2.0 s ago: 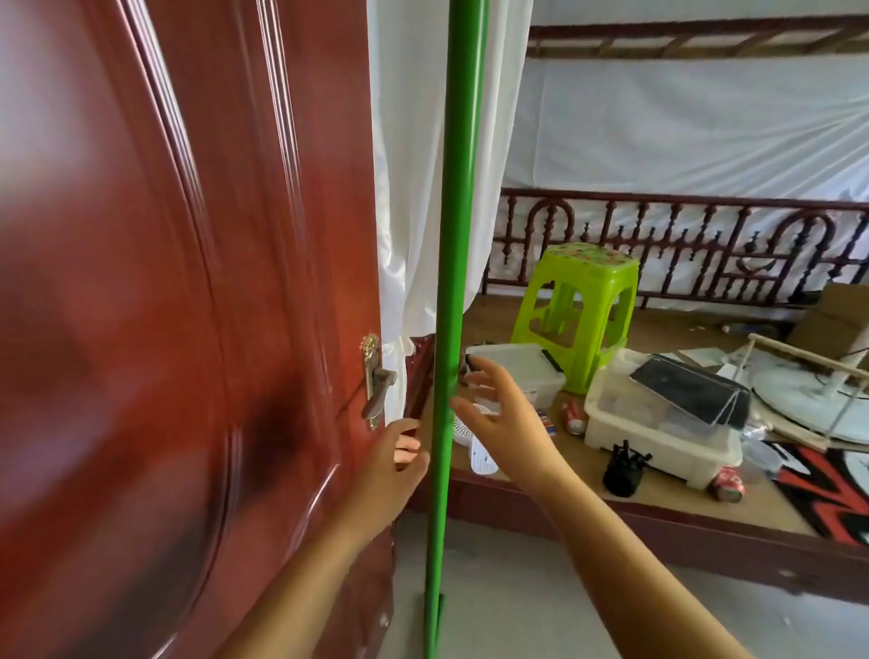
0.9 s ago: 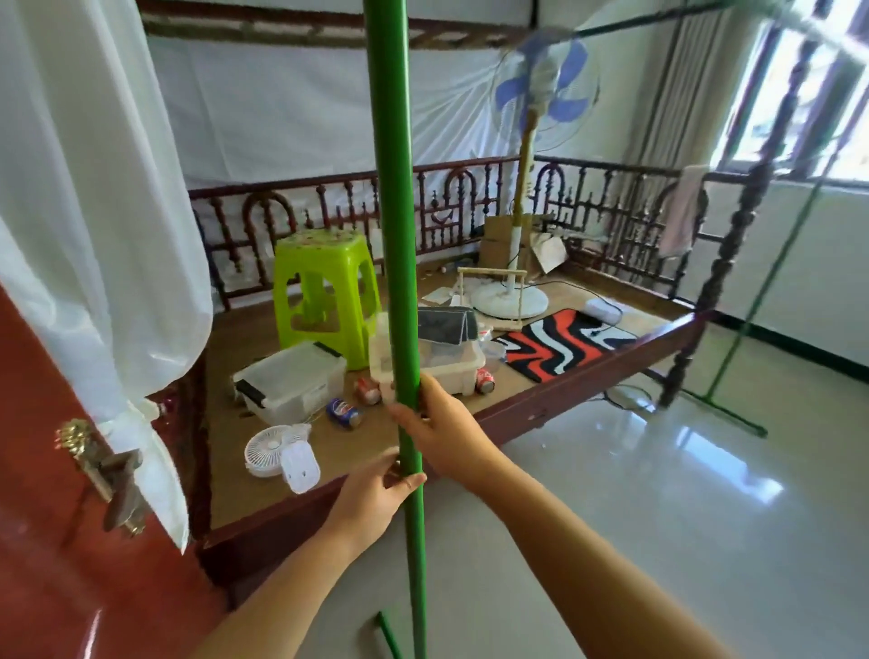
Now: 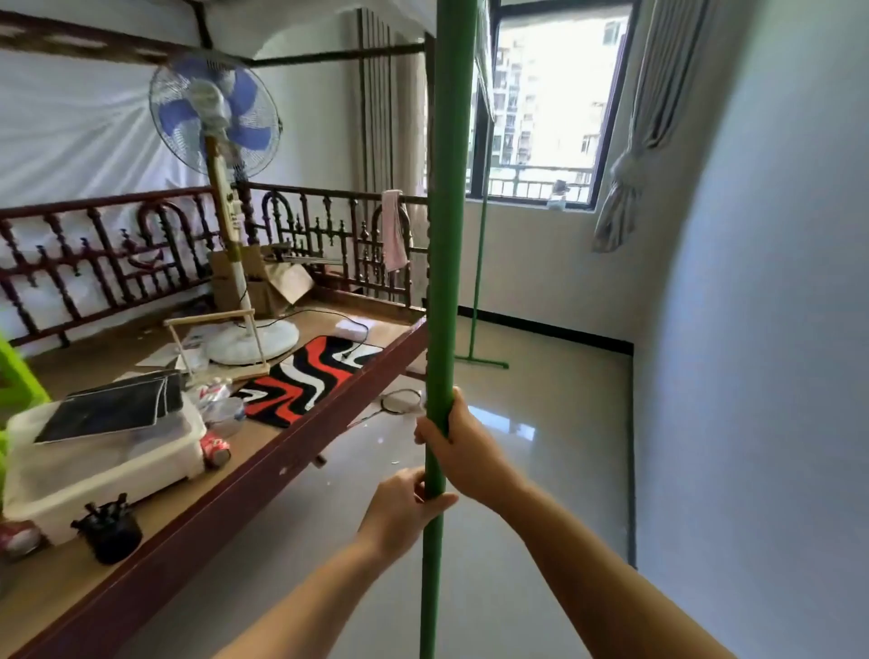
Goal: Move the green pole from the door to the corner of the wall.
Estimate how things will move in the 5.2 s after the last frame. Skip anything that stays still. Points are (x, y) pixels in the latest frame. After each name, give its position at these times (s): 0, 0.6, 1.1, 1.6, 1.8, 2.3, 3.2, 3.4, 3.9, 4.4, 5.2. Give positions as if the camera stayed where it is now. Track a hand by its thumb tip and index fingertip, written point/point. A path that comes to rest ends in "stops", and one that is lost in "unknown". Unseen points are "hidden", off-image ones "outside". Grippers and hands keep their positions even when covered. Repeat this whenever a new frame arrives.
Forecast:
green pole clothes rack: (441, 326) (570, 282) (602, 265) (612, 247) (617, 243) (649, 231) (662, 231) (664, 230) (656, 220) (648, 214) (651, 206)
left hand: (457, 488)/(449, 489) (561, 382)/(557, 379) (596, 332)/(592, 329) (608, 300)/(603, 298) (613, 291)/(608, 290) (640, 286)/(633, 287) (652, 272)/(647, 274) (655, 268)/(651, 269) (647, 255)/(643, 256) (640, 245)/(636, 247) (646, 233)/(643, 234)
right hand: (418, 417)/(424, 399) (543, 318)/(550, 320) (583, 281)/(587, 284) (596, 261)/(600, 262) (602, 254)/(605, 255) (629, 247)/(634, 248) (652, 237)/(656, 237) (655, 234)/(658, 234) (647, 227)/(649, 224) (639, 220)/(642, 217) (645, 211)/(647, 208)

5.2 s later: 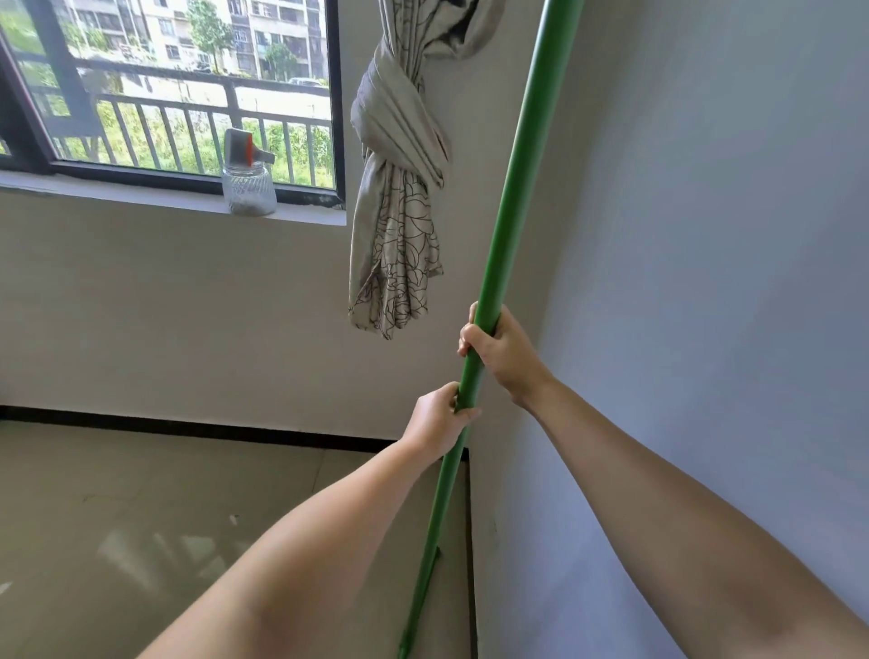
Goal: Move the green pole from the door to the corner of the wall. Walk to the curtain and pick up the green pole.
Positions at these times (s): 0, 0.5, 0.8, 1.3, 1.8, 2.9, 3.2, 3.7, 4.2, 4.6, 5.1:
green pole clothes rack: (487, 312) (493, 250) (503, 237) (511, 230) (514, 251) outside stops
left hand: (477, 408)/(469, 408) (478, 320)/(476, 319) (487, 299)/(488, 291) (498, 283)/(497, 275) (499, 300)/(500, 287) (481, 305)/(485, 286) (364, 349)/(370, 324) (227, 521)/(209, 496) outside outside outside
right hand: (466, 331)/(473, 325) (472, 255)/(476, 250) (485, 236)/(489, 235) (498, 226)/(498, 218) (501, 265)/(511, 261) (496, 284)/(520, 268) (436, 361)/(452, 336) (352, 442)/(346, 412) (247, 533)/(215, 499) outside outside

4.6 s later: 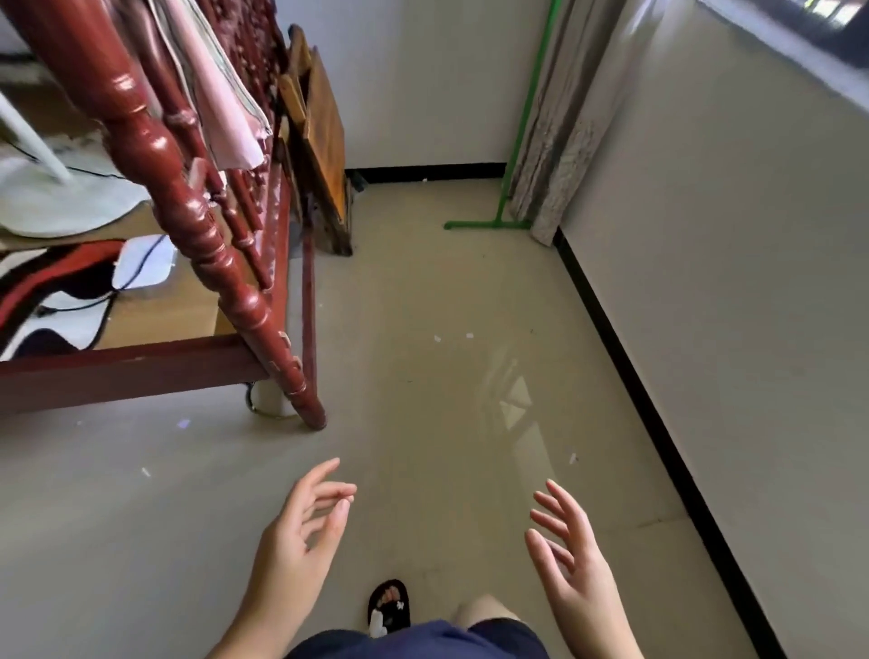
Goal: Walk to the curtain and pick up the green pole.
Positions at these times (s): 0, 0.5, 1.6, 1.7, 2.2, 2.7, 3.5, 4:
green pole clothes rack: (530, 102) (530, 102) (530, 102) (530, 102) (530, 102) outside outside outside
left hand: (344, 506)/(352, 470) (384, 259)/(388, 226) (423, 30)/(425, 13) (434, 19)/(436, 4) outside outside outside outside
right hand: (524, 541)/(535, 486) (516, 267)/(527, 231) (497, 50)/(504, 33) (506, 38)/(512, 21) (545, 11)/outside outside outside outside

